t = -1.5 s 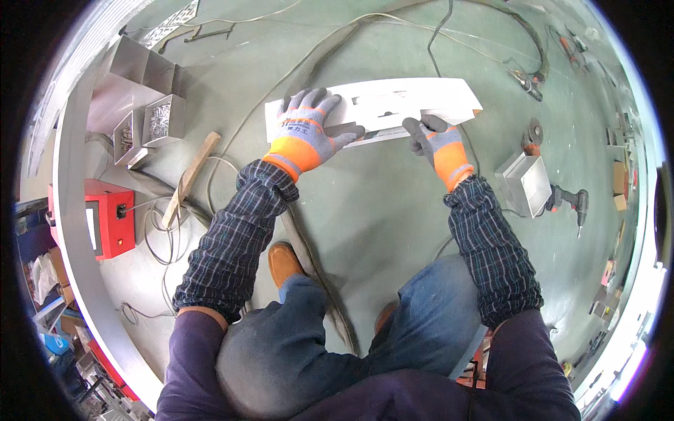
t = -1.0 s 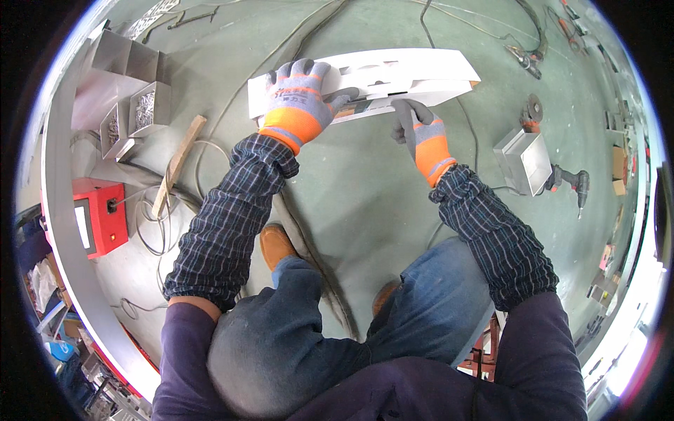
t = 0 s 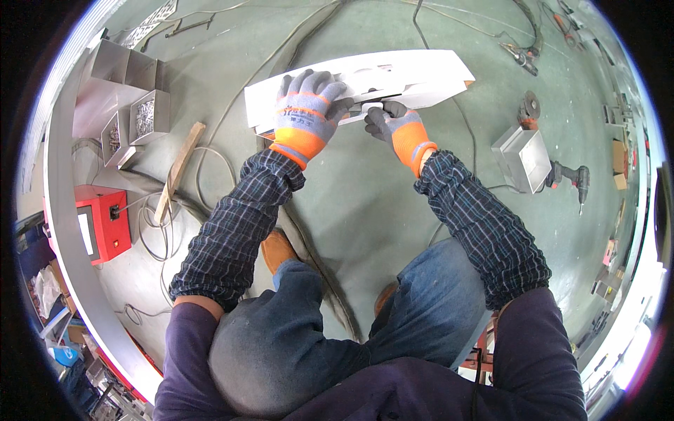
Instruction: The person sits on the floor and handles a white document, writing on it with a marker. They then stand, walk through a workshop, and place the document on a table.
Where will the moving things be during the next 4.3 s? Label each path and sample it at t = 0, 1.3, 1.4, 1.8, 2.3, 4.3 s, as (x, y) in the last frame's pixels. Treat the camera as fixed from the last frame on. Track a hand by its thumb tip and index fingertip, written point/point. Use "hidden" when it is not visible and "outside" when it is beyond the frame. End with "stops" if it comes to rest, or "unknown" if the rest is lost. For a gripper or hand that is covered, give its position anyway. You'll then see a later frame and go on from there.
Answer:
white cardboard box with printed text: (360, 86) (357, 85) (358, 88) (358, 89) (357, 82) (370, 156)
left hand: (345, 106)/(340, 86) (328, 101)/(312, 63) (297, 76)/(270, 44) (298, 100)/(280, 73) (348, 117)/(328, 68) (270, 173)/(268, 159)
right hand: (372, 109)/(369, 108) (391, 91)/(399, 64) (394, 92)/(401, 65) (430, 79)/(446, 58) (385, 118)/(381, 104) (455, 137)/(462, 140)

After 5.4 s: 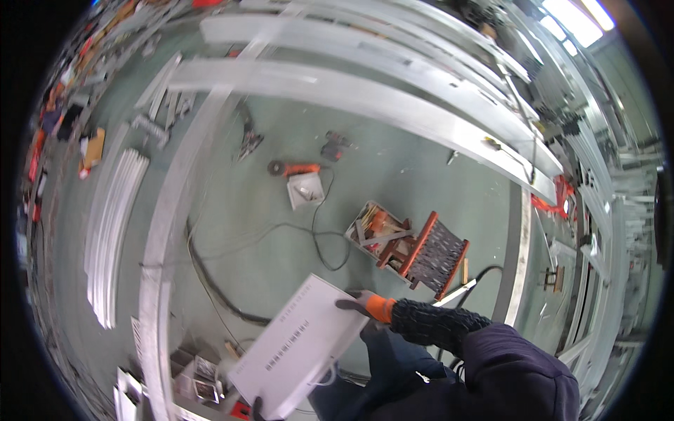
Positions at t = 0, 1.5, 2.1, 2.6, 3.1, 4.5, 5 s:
white cardboard box with printed text: (299, 345) (304, 346) (452, 264) (480, 260) (538, 288) (582, 232) (591, 201)
left hand: (255, 399)/(264, 391) (316, 359)/(288, 345) (439, 287)/(439, 225) (470, 286)/(473, 228) (545, 302)/(556, 264) (581, 245)/(587, 218) (594, 215)/(592, 189)
right hand: (338, 302)/(340, 300) (438, 401)/(442, 398) outside (469, 393)/(464, 394) (500, 362)/(497, 365) (536, 335)/(533, 338) (560, 276)/(558, 278)

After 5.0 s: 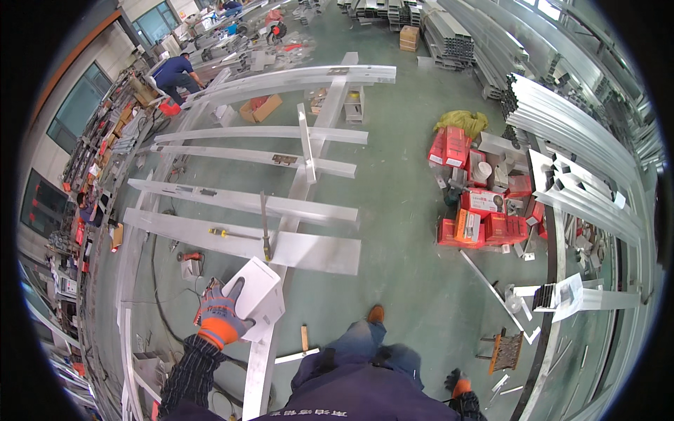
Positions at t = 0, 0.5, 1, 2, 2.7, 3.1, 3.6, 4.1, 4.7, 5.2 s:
white cardboard box with printed text: (256, 297) (358, 151) (383, 130) (421, 41) (401, 18) (377, 15) (346, 19) (321, 23) (304, 33) (301, 65)
left hand: (252, 322)/(238, 278) (346, 190)/(318, 127) (366, 101)/(331, 96) (400, 31)/(386, 34) (386, 10)/(376, 18) (372, 12)/(362, 14) (349, 14)/(344, 19) (323, 15)/(321, 20) (317, 24)/(319, 29) (314, 61)/(318, 66)
right hand: (455, 371)/(450, 373) (441, 224)/(424, 236) (441, 133)/(422, 142) (452, 33)/(447, 41) (423, 9)/(421, 14) (392, 4)/(390, 9) (348, 9)/(345, 11) (315, 17)/(315, 20) (283, 33)/(284, 36) (279, 64)/(281, 67)

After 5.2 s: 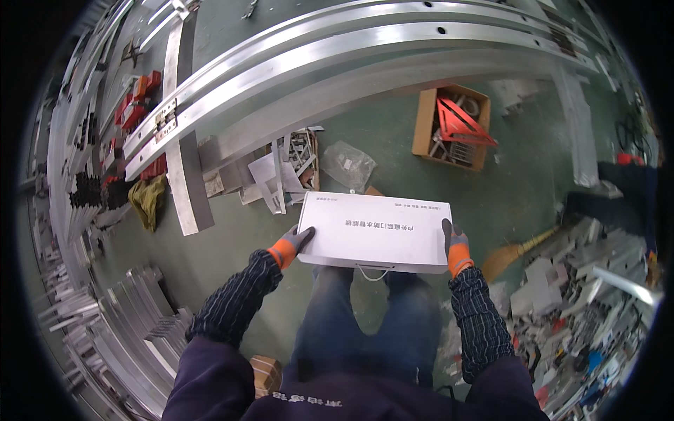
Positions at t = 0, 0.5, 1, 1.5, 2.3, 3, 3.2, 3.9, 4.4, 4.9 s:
white cardboard box with printed text: (375, 230) (371, 182) (373, 172) (365, 176) stops
left hand: (313, 230)/(312, 226) (327, 188)/(319, 185) (319, 193)/(311, 186) (327, 199)/(323, 188) (307, 202)/(303, 195) (254, 202)/(239, 204) (258, 196)/(243, 198) (287, 191)/(275, 189) (298, 204)/(286, 190) (352, 215)/(343, 200)
right hand: (445, 220)/(446, 225) (416, 173)/(420, 169) (424, 158)/(429, 157) (434, 153)/(439, 152) (451, 148)/(458, 153) (453, 153)/(460, 150) (451, 156)/(459, 150) (435, 154)/(442, 147) (432, 152)/(439, 148) (427, 150)/(434, 146)

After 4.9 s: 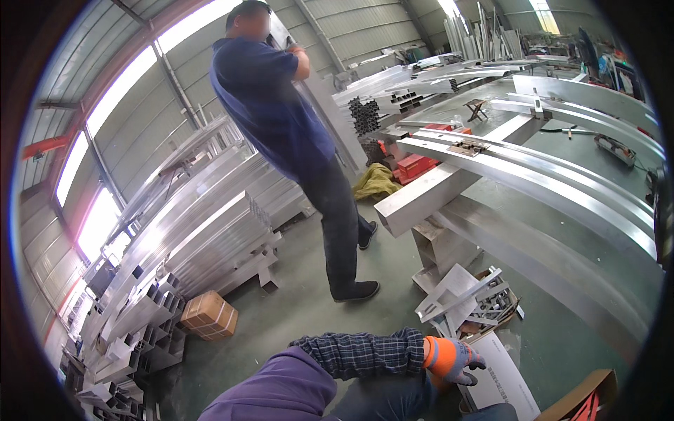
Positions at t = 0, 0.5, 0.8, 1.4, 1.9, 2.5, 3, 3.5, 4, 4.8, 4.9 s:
left hand: (471, 382)/(481, 366) (468, 390)/(482, 372) (468, 392)/(482, 375) (467, 392)/(480, 376) (465, 394)/(478, 377) (460, 397)/(476, 379) (462, 395)/(479, 378) (470, 401)/(483, 383) (465, 396)/(484, 382) (469, 397)/(485, 382) (461, 398)/(476, 383)

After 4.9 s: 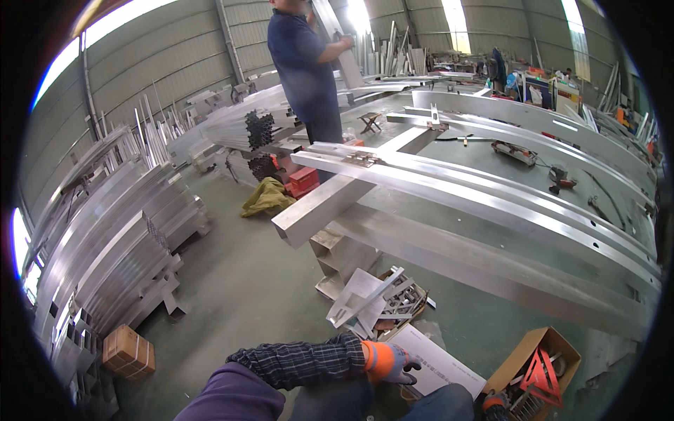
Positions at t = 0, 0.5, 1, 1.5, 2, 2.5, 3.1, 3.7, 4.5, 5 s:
right hand: (492, 392)/(505, 392) (498, 389)/(510, 390) (502, 388)/(509, 391) (499, 391)/(509, 391) (502, 388)/(511, 389) (511, 386)/(519, 388) (501, 390)/(512, 391) (502, 389)/(511, 390) (500, 387)/(509, 386) (503, 391)/(512, 394)

